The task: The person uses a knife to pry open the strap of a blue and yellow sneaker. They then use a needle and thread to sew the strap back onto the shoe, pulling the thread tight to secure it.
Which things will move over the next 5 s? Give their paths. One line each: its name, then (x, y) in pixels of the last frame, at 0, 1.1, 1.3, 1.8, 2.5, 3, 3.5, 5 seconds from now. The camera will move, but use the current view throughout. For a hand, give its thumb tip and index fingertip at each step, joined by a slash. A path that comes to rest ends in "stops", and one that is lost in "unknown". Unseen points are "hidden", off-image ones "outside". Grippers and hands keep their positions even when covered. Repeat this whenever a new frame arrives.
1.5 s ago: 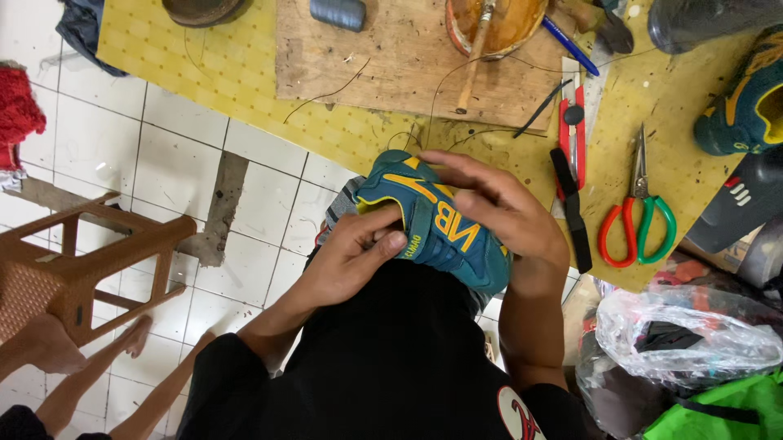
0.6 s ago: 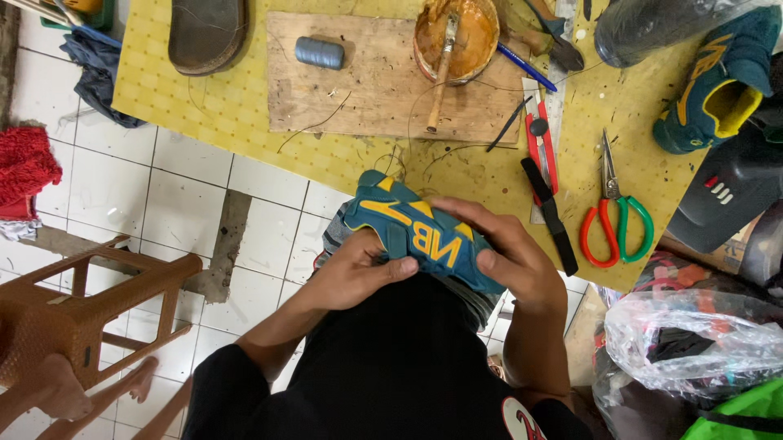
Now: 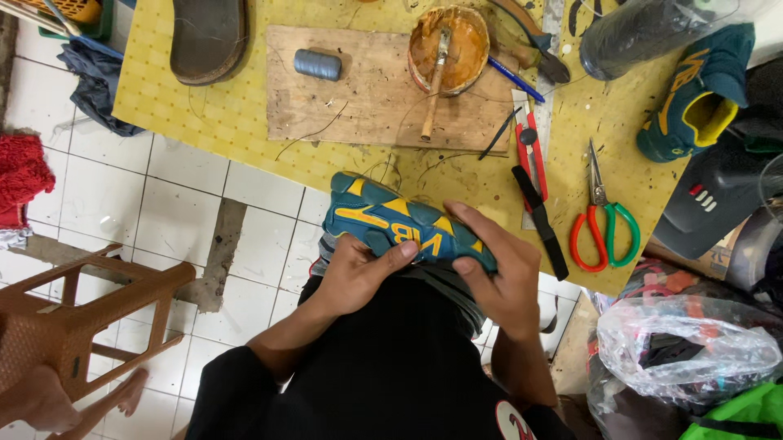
blue and yellow sneaker: (407, 225) (376, 183) (369, 168) (380, 166) stops
blue and yellow sneaker: (692, 98) (692, 98) (692, 98) (692, 98) outside (514, 290) (484, 227) (536, 227)
black and blue velcro strap: (540, 222) (540, 222) (540, 222) (540, 222) (540, 222) (540, 222) (542, 213) (648, 275)
left hand: (415, 247)/(413, 264) (411, 201)/(372, 197) (395, 181)/(361, 168) (384, 176)/(359, 143) (476, 268)/(487, 228) (488, 330)/(524, 278) (498, 266)/(467, 201) (476, 276)/(499, 258)
right hand: (453, 261)/(453, 206) (442, 231)/(447, 196) (471, 243)/(465, 232) (676, 200)/(671, 241) outside (557, 294)/(560, 243) (543, 248)/(560, 224) (492, 310)/(580, 266)

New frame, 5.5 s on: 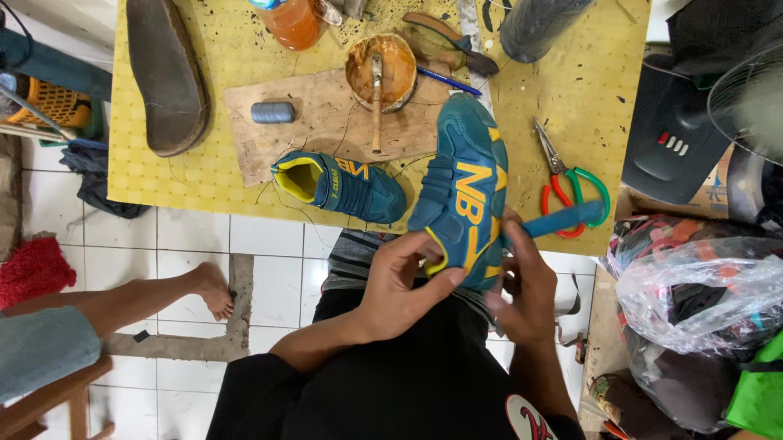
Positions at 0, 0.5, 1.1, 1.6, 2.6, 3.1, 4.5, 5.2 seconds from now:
blue and yellow sneaker: (462, 193) (453, 241) (426, 271) (424, 264) (412, 320) (412, 332) stops
black and blue velcro strap: (557, 221) (537, 226) (487, 190) (505, 185) (435, 294) (427, 304) stops
left hand: (462, 274)/(452, 257) (439, 259)/(391, 263) (417, 289)/(367, 268) (416, 283)/(363, 258) (399, 335)/(379, 285) (405, 346)/(392, 297) (406, 334)/(387, 294) (406, 324)/(389, 288)
right hand: (488, 288)/(512, 224) (551, 248)/(546, 233) (498, 223)/(539, 225) (493, 258)/(487, 209) (462, 311)/(467, 306) (449, 327)/(449, 321) (444, 322)/(453, 322) (444, 316)/(455, 321)

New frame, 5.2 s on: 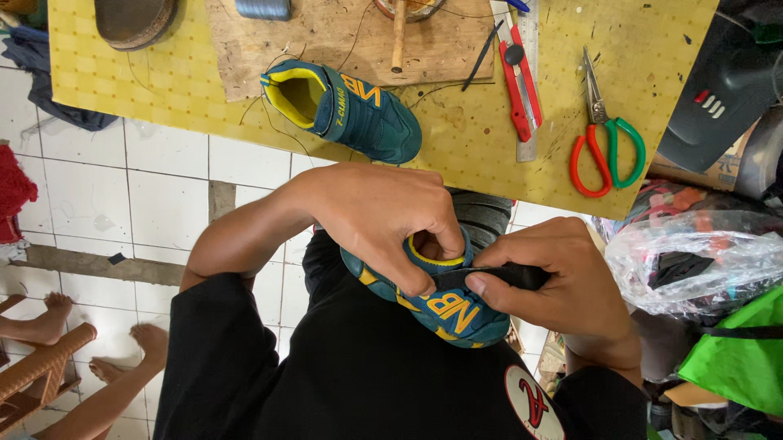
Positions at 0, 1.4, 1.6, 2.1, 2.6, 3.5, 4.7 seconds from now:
blue and yellow sneaker: (436, 292) (446, 276) (451, 276) (489, 202) (472, 201) (464, 187) (477, 180)
black and blue velcro strap: (495, 276) (505, 260) (506, 258) (467, 140) (438, 172) (420, 171) (411, 172)
left hand: (422, 283)/(407, 240) (448, 263)/(417, 244) (463, 275)/(412, 244) (458, 206)/(417, 223) (431, 189)/(435, 212) (429, 214)/(433, 210) (441, 227)/(442, 217)
right hand: (468, 277)/(478, 282) (469, 260)/(489, 273) (469, 262)/(482, 272) (583, 195)/(634, 148) (518, 213)/(540, 151) (498, 199)/(523, 152) (462, 220)/(521, 186)

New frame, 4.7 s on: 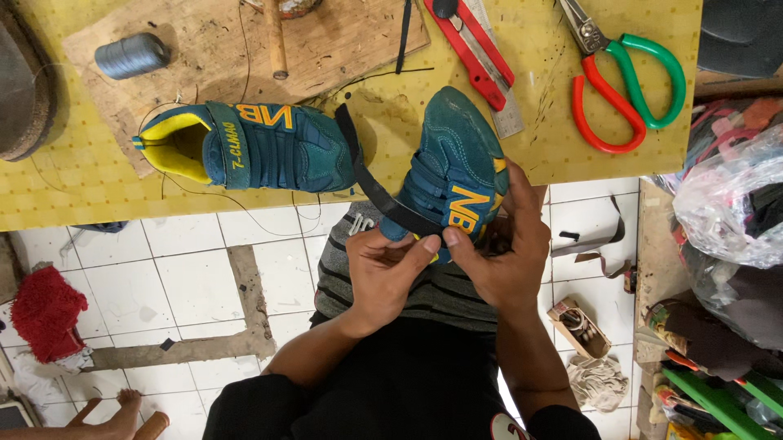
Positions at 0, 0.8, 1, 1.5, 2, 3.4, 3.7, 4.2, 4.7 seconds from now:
blue and yellow sneaker: (453, 175) (457, 178) (461, 178) (470, 180) (467, 180) (488, 170) (490, 171) (483, 167) (481, 167)
black and blue velcro strap: (373, 189) (382, 204) (386, 202) (388, 204) (387, 213) (574, 280) (581, 267) (444, 222) (384, 180)
wooden-handled sewing awl: (497, 237) (524, 258) (521, 257) (510, 256) (490, 251) (542, 235) (546, 234) (535, 241) (486, 254)
left hand: (429, 244)/(427, 232) (449, 236)/(447, 218) (452, 233)/(451, 212) (460, 241)/(463, 229) (459, 244)/(460, 236) (455, 244)/(464, 229) (455, 245)/(466, 233) (473, 245)/(465, 218) (462, 241)/(462, 212)
right hand: (445, 232)/(508, 166) (516, 238)/(509, 243) (521, 242)/(506, 259) (520, 270)/(516, 227) (483, 254)/(483, 243) (508, 258)/(519, 233) (513, 253)/(519, 234) (533, 254)/(521, 210) (487, 251)/(480, 231)

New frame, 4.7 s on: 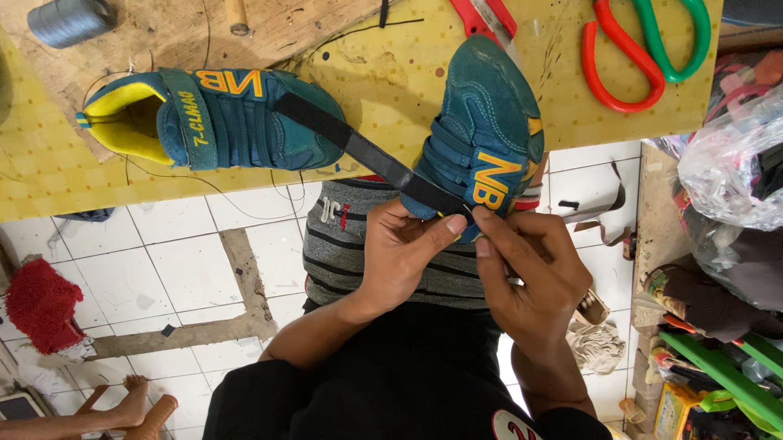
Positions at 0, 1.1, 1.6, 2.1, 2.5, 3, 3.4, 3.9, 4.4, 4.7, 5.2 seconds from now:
blue and yellow sneaker: (213, 119) (213, 119) (213, 119) (213, 119) (213, 119) (213, 119) (213, 119) (213, 119) (213, 119) (212, 117) (176, 110)
blue and yellow sneaker: (480, 137) (487, 139) (491, 136) (505, 145) (503, 170) (506, 178) (498, 207) (440, 210) (438, 234) stops
black and blue velcro strap: (373, 156) (373, 157) (382, 159) (396, 177) (411, 205) (460, 209) (456, 220) (421, 175) (408, 182) stops
wooden-handled sewing awl: (487, 235) (490, 236) (496, 233) (506, 235) (509, 239) (514, 247) (513, 264) (468, 251) (468, 226) hidden hidden
length of dark thread: (215, 189) (215, 189) (215, 189) (215, 189) (215, 189) (215, 189) (215, 189) (215, 189) (215, 189) (189, 168) (219, 253)
left hand: (460, 220)/(459, 188) (465, 222)/(458, 189) (467, 228)/(462, 191) (484, 230)/(475, 240) (482, 243)/(458, 266) (482, 258)/(483, 242) (476, 275)/(481, 267) (442, 262)/(444, 238) (252, 231)/(260, 231) (127, 148)/(128, 158) (267, 402)/(278, 391)
right hand: (487, 231)/(480, 209) (496, 228)/(487, 211) (505, 229)/(490, 213) (520, 242)/(504, 216) (517, 239)/(501, 229) (510, 242)/(509, 253) (494, 269)/(500, 278) (451, 245)/(447, 247) (430, 217)/(436, 225) (291, 192)/(254, 113) (257, 182)/(225, 116)

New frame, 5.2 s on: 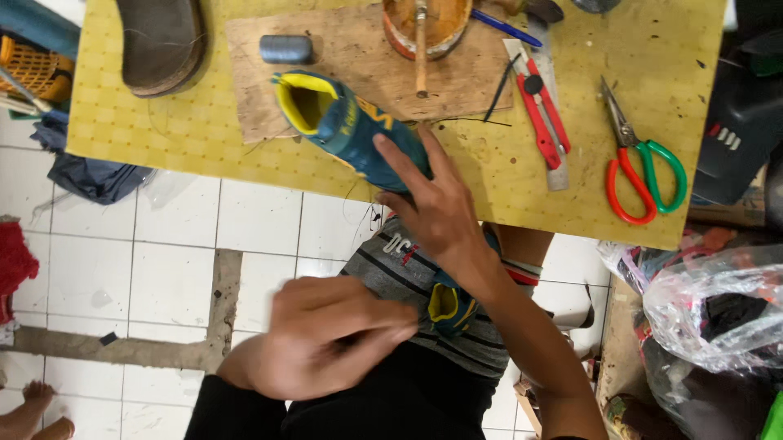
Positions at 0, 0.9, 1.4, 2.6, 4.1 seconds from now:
blue and yellow sneaker: (455, 299) (455, 299) (455, 299) (466, 283) (468, 275)
length of dark thread: (365, 226) (602, 232) (524, 209) (554, 308) (589, 213)
left hand: (407, 327)/(414, 322) (225, 327)/(229, 325) (389, 272)/(398, 273) (442, 302)/(446, 298) (454, 295)/(448, 299)
right hand: (378, 193)/(381, 142) (763, 225)/(725, 231) (660, 254)/(676, 247) (544, 275)/(543, 291) (505, 299)/(499, 302)

